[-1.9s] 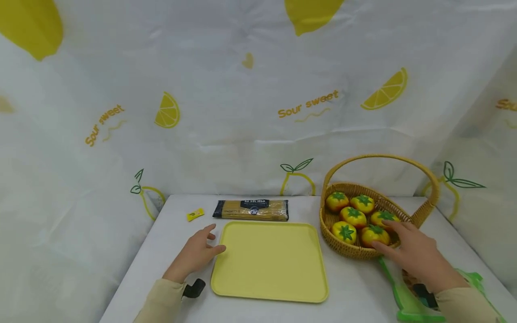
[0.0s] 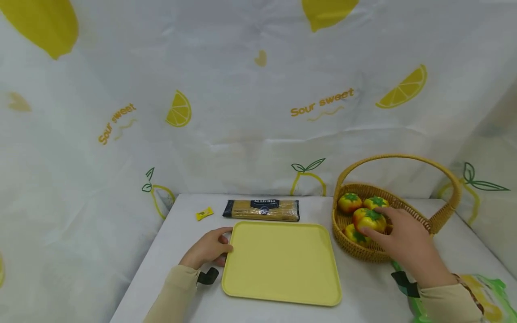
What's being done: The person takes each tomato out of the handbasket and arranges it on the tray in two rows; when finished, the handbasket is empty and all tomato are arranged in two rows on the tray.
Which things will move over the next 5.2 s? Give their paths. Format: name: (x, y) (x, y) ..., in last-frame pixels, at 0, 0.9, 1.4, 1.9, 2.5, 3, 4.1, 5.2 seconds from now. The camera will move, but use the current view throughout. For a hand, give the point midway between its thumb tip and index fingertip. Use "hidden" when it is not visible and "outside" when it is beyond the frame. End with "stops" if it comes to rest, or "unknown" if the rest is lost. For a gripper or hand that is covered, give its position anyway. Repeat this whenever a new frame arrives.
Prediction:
yellow-red tomato: (369, 221) (276, 223) (257, 230) (253, 235) stops
right hand: (376, 220) (280, 223) (262, 228) (255, 234) (255, 234) (261, 228) (358, 227) (364, 227)

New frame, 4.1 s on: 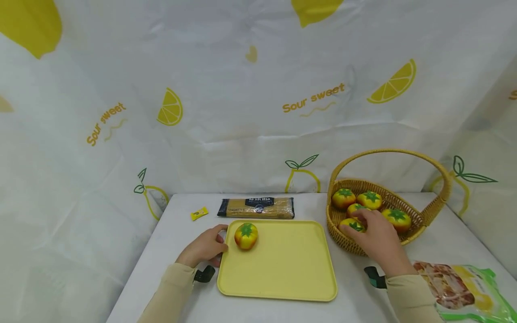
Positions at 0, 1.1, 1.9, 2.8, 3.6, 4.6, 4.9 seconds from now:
yellow-red tomato: (351, 228) (354, 226) (355, 220) (288, 227) (279, 235) (278, 235) (274, 234)
right hand: (352, 222) (358, 222) (353, 217) (287, 226) (279, 233) stops

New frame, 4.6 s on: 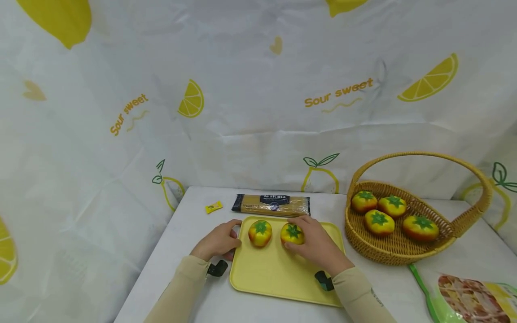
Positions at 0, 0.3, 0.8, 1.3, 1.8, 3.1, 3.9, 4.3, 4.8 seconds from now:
yellow-red tomato: (420, 228) (420, 228) (420, 228) (420, 228) (420, 227) (415, 227) (407, 226) (378, 227) (336, 231)
right hand: (292, 232) (292, 233) (295, 230) (350, 227) (418, 227) (422, 230) (406, 225) (376, 226) (336, 229)

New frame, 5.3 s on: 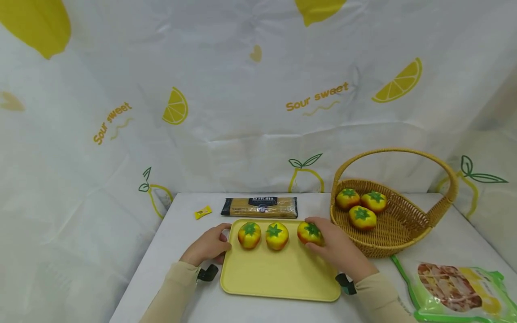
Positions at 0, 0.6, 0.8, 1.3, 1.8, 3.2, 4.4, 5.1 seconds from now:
yellow-red tomato: (363, 218) (363, 218) (363, 218) (363, 218) (363, 218) (361, 216) (361, 216) (347, 214)
right hand: (312, 233) (311, 235) (310, 235) (310, 236) (312, 230) (365, 215) (366, 216) (350, 213)

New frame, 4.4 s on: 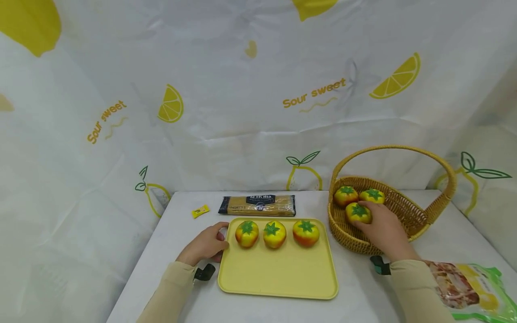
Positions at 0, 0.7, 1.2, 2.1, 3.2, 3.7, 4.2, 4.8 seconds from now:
yellow-red tomato: (359, 214) (345, 212) (298, 234) (245, 262) (242, 264) stops
right hand: (364, 214) (348, 211) (300, 235) (245, 264) (243, 266) (243, 265) (246, 261) (263, 250)

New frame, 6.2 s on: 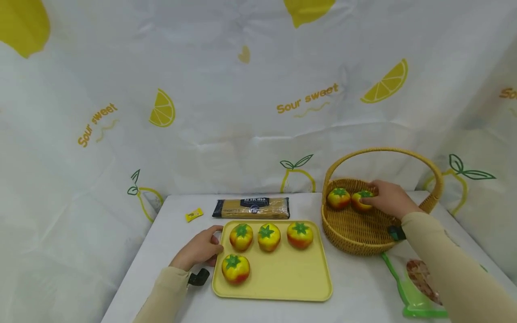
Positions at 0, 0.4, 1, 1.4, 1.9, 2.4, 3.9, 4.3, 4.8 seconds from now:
yellow-red tomato: (363, 200) (362, 200) (363, 200) (363, 201) (346, 215) (306, 238) (273, 267) stops
right hand: (373, 194) (370, 196) (370, 198) (368, 198) (349, 216) (308, 239) (275, 270) stops

